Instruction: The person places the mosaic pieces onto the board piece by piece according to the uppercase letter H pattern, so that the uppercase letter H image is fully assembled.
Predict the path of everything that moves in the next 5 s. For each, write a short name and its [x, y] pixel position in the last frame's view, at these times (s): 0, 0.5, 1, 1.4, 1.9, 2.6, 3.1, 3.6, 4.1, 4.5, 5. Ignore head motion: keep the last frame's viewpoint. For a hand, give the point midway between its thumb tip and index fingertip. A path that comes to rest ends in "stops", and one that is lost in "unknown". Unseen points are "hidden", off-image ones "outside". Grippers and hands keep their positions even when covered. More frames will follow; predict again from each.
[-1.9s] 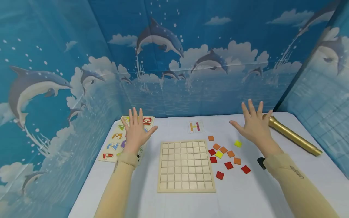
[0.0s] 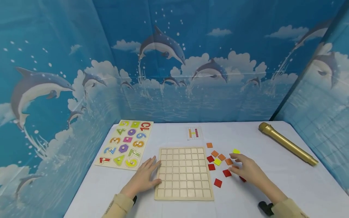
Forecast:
orange square tile: [236, 168] [236, 168] [235, 168] [236, 168] [215, 160] [172, 151] [170, 155] stops
right hand: [234, 163] [237, 167] [239, 167] [239, 168] [220, 159] [176, 152] [175, 153] [174, 155] [176, 155] [195, 149] [233, 151]

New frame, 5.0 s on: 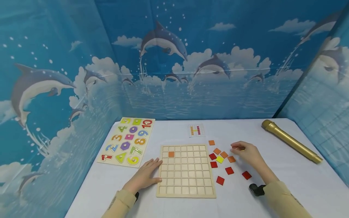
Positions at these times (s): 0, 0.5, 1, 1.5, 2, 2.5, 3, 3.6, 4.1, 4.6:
orange square tile: [231, 159] [231, 159] [231, 159] [230, 159] [232, 160] [227, 156] [191, 154] [171, 157] stops
right hand: [236, 148] [237, 154] [235, 156] [235, 158] [237, 160] [232, 155] [196, 153] [175, 157] stops

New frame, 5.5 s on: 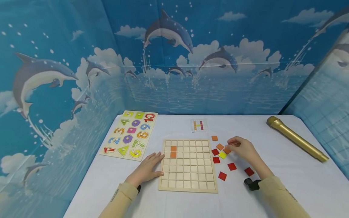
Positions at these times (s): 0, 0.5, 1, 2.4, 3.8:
orange square tile: [227, 150] [227, 150] [227, 151] [230, 153] [173, 159]
right hand: [231, 145] [235, 145] [232, 146] [234, 153] [178, 159]

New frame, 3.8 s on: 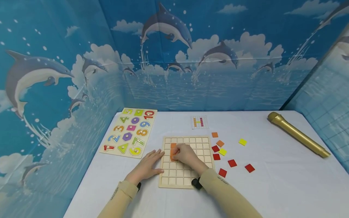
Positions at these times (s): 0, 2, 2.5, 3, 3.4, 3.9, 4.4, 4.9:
orange square tile: [220, 144] [220, 144] [220, 144] [219, 143] [221, 143] [198, 147] [174, 162] [172, 165]
right hand: [178, 157] [229, 137] [225, 139] [224, 144] [225, 143] [203, 147] [181, 161] [178, 165]

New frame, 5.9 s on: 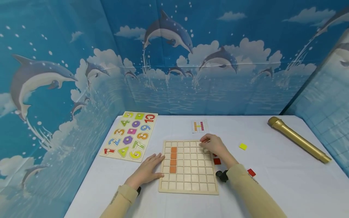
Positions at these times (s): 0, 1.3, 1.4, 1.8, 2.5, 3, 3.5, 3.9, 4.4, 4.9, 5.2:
orange square tile: hidden [215, 139] [215, 139] [215, 139] [217, 140] [204, 146] [179, 171] [173, 175] stops
right hand: [205, 143] [219, 137] [219, 137] [219, 138] [221, 140] [209, 146] [185, 169] [178, 175] [179, 177] [185, 172] [202, 161]

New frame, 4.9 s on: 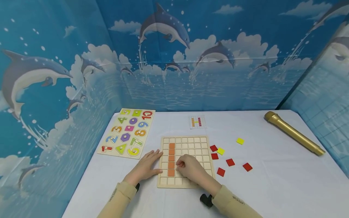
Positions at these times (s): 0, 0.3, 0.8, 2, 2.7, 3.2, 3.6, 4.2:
yellow square tile: [221, 151] [221, 151] [221, 151] [221, 151] [221, 150] [220, 150] [222, 150] [204, 148]
right hand: [183, 168] [200, 157] [229, 148] [226, 148] [226, 150] [226, 152] [227, 152] [210, 148]

